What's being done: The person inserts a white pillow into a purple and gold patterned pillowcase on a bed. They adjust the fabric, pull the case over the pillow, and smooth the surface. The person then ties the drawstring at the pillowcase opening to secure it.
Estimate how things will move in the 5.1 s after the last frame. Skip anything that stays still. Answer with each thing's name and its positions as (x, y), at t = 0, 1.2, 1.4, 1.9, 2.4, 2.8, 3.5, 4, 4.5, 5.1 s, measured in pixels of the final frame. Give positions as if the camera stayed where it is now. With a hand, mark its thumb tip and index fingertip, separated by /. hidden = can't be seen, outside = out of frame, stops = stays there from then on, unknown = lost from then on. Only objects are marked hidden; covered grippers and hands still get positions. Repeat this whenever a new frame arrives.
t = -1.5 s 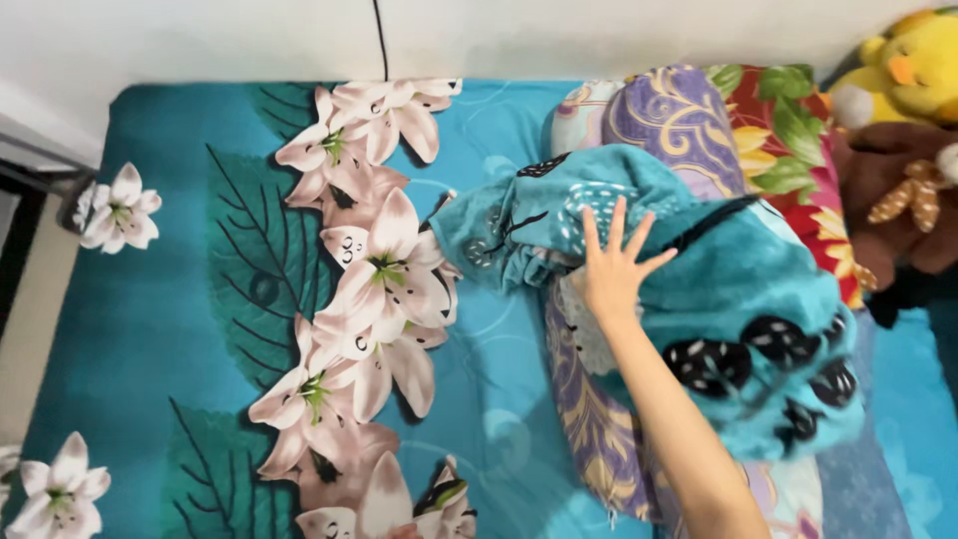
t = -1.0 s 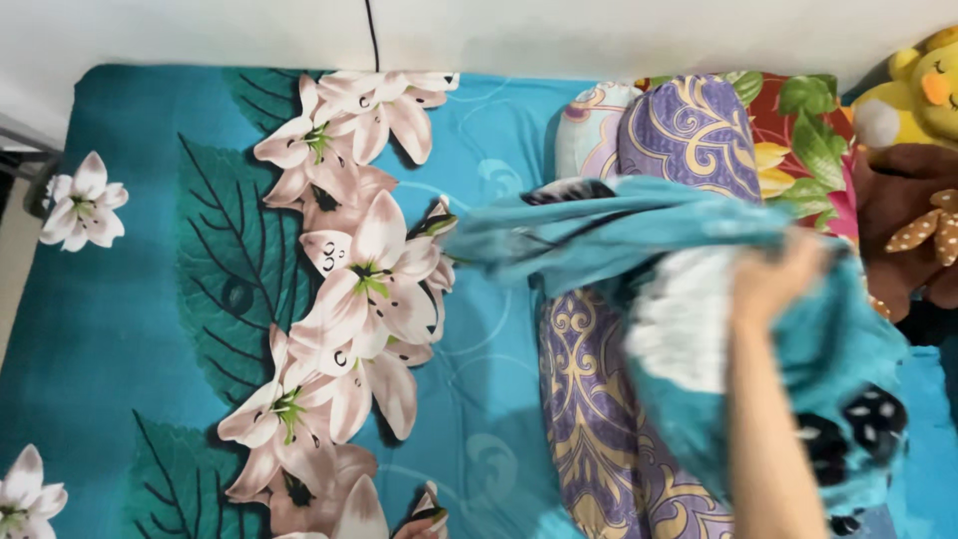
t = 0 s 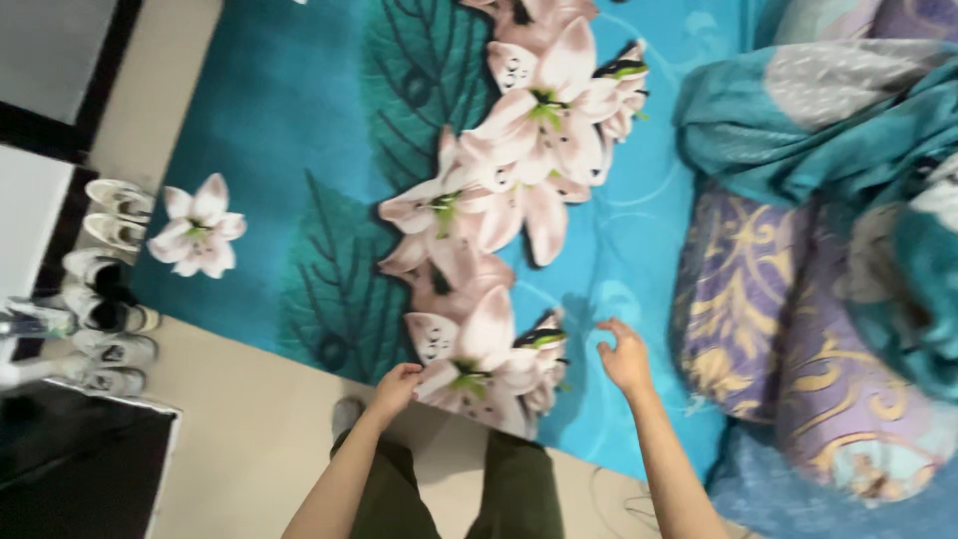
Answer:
teal floral bed sheet: (486, 172) (490, 195) (473, 200) (430, 251) (439, 247) (450, 273) (437, 282) (429, 267) (394, 251) (704, 209)
left hand: (422, 369)/(424, 364) (201, 277)/(171, 284) (217, 266)/(200, 272) (221, 260)/(213, 261) (213, 268)/(210, 272) (223, 304)/(217, 312) (251, 329)/(261, 328) (263, 302)/(267, 303) (274, 314)/(278, 314) (150, 262)/(159, 263)
right hand: (602, 343)/(602, 322) (352, 369)/(341, 378) (360, 370)/(355, 379) (366, 377)/(360, 385) (356, 376)/(351, 381) (312, 346)/(304, 357) (268, 374)/(269, 375) (219, 333)/(222, 329) (221, 293)/(230, 286) (150, 218)/(144, 188)

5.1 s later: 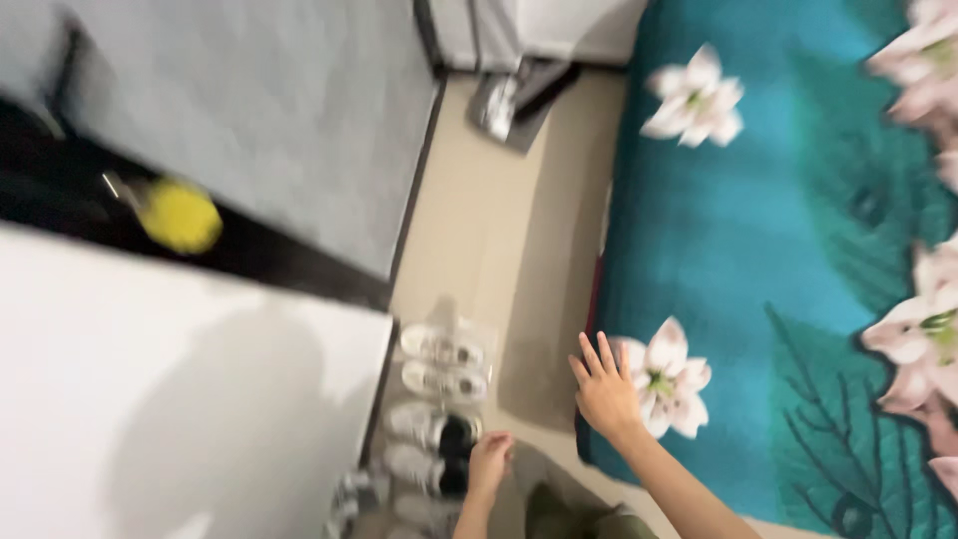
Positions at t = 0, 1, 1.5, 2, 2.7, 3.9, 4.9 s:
teal floral bed sheet: (823, 255) (823, 255) (823, 255) (823, 255) outside outside outside
left hand: (509, 432)/(513, 431) (684, 24)/(694, 22) outside outside outside outside outside
right hand: (585, 390)/(575, 355) (869, 71)/(893, 55) outside outside outside outside outside

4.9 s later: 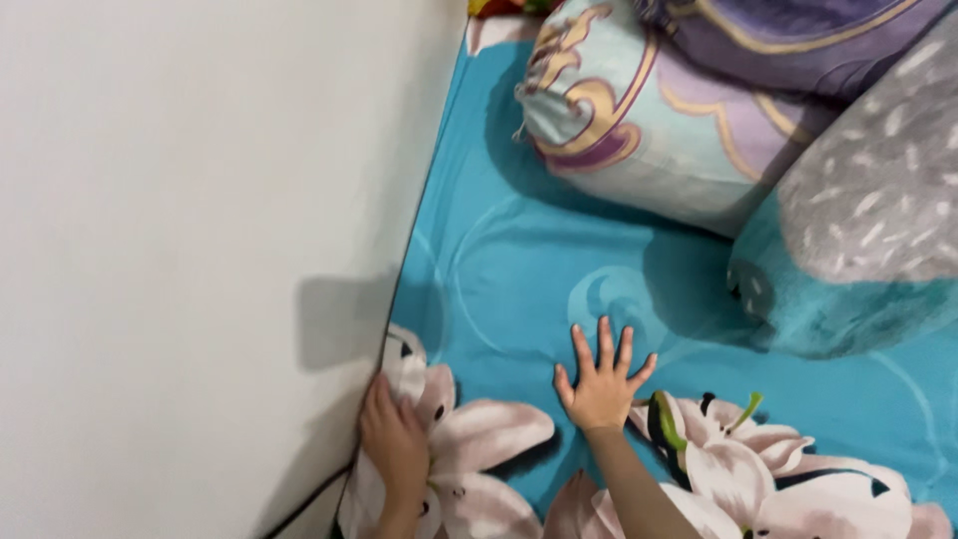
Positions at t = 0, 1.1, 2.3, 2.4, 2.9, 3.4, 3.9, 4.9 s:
teal floral bed sheet: (644, 367) outside outside outside outside outside outside outside
left hand: (407, 398)/(382, 375) (405, 510)/(375, 482) outside outside outside outside outside outside
right hand: (560, 364)/(576, 327) outside outside outside outside outside outside outside

